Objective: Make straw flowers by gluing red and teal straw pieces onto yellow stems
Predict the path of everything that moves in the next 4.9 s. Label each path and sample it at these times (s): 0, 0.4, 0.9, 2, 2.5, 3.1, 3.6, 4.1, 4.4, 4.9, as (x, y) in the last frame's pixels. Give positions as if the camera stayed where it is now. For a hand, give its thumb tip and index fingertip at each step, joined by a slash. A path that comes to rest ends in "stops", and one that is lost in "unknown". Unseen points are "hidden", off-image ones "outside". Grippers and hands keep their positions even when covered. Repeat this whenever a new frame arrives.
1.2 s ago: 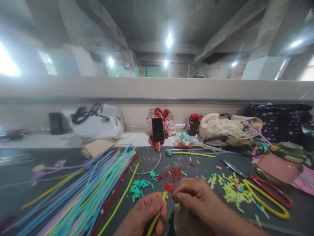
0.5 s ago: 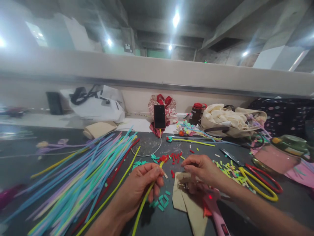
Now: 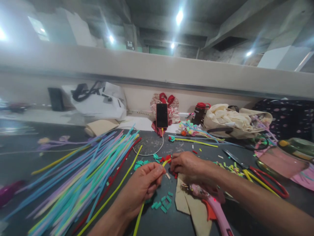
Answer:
yellow straw stem with red flower tip: (146, 197) (146, 195) (146, 198) (145, 195) (146, 195) (148, 196) (146, 195) (150, 194) (152, 192) (166, 194)
small red straw piece: hidden hidden hidden (167, 174) (168, 175) (169, 177) (169, 174) (169, 175) (170, 178) (184, 191)
left hand: (164, 166)/(164, 176) (163, 167)/(162, 175) (163, 168)/(161, 177) (170, 176)/(167, 176) (168, 169)/(163, 178) (170, 176)/(164, 181) (169, 172)/(166, 180) (170, 176)/(164, 184) (171, 177)/(165, 184) (184, 193)/(184, 200)
right hand: (175, 170)/(172, 174) (178, 164)/(175, 167) (173, 168)/(170, 168) (167, 172)/(170, 170) (169, 174)/(170, 175) (170, 178)/(171, 178) (170, 174)/(171, 178) (173, 177)/(171, 177) (175, 178)/(172, 181) (221, 209)/(230, 220)

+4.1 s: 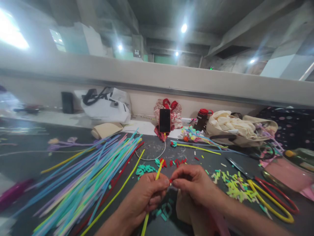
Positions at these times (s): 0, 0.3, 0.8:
yellow straw stem with red flower tip: (152, 199) (154, 197) (168, 200)
pink hot glue gun: (216, 216) (216, 213) (216, 209)
small red straw piece: (171, 180) (172, 184) (186, 199)
left hand: (172, 181)/(165, 189) (173, 182)/(166, 190) (186, 201)/(186, 208)
right hand: (175, 183)/(173, 183) (177, 184)/(174, 187) (224, 221)/(234, 234)

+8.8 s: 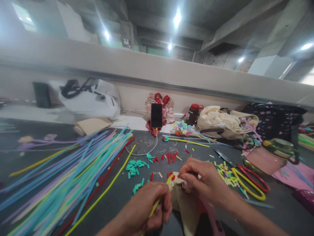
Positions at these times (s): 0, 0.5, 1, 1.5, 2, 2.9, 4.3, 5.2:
yellow straw stem with red flower tip: (156, 206) (156, 208) (156, 209) (156, 209) (155, 207) (168, 191) (154, 189) (158, 195)
small red straw piece: (179, 176) (175, 181) (173, 183) (174, 183) (174, 180) (173, 179) (152, 159) (169, 173)
left hand: (168, 190)/(170, 209) (168, 198)/(169, 217) (167, 201)/(169, 221) (167, 200)/(169, 220) (169, 194)/(170, 217) unknown
right hand: (183, 175)/(184, 182) (178, 181)/(178, 184) (178, 183)/(176, 187) (179, 184)/(177, 189) (182, 183)/(174, 182) (175, 195)/(173, 182) (153, 192)/(143, 189) (180, 173)/(175, 170)

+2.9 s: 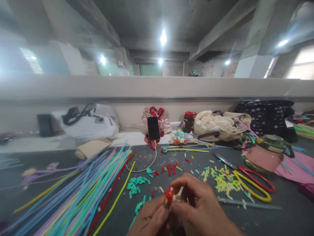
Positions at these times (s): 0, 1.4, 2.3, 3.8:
yellow straw stem with red flower tip: (166, 205) (151, 205) (156, 211) (157, 205)
small red straw piece: (170, 192) (147, 175) (166, 186) (167, 185)
right hand: (173, 208)/(170, 195) (148, 208)/(140, 207) (174, 185)/(170, 182) (173, 196)/(165, 183)

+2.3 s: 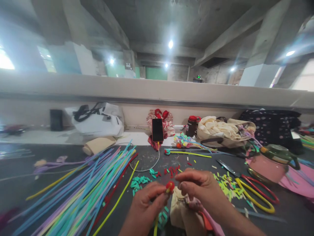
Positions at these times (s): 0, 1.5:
right hand: (179, 185)/(175, 182) (178, 196)/(171, 183)

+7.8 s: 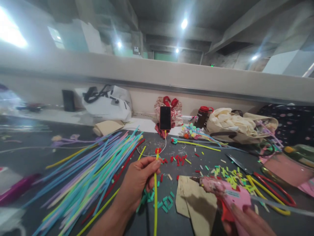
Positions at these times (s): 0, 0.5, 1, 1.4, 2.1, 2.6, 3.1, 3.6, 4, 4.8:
yellow straw stem with red flower tip: (156, 193) (155, 198) (156, 197) (156, 194) (159, 192) (161, 192) stops
small red straw piece: (158, 151) (158, 150) (161, 152) (161, 153) (166, 157) (166, 157) (166, 156) (164, 156) (166, 157) (165, 160)
small red straw piece: hidden hidden hidden (178, 163) (172, 162) (168, 168) (168, 168) (168, 170) stops
left hand: (161, 160)/(161, 166) (161, 159)/(162, 165) (163, 161)/(164, 168) (164, 161)/(164, 168) (168, 165)/(168, 174) (170, 168)/(166, 176) (168, 167)/(166, 176) (169, 167)/(166, 177) (172, 168)/(167, 177) (169, 168)/(166, 182)

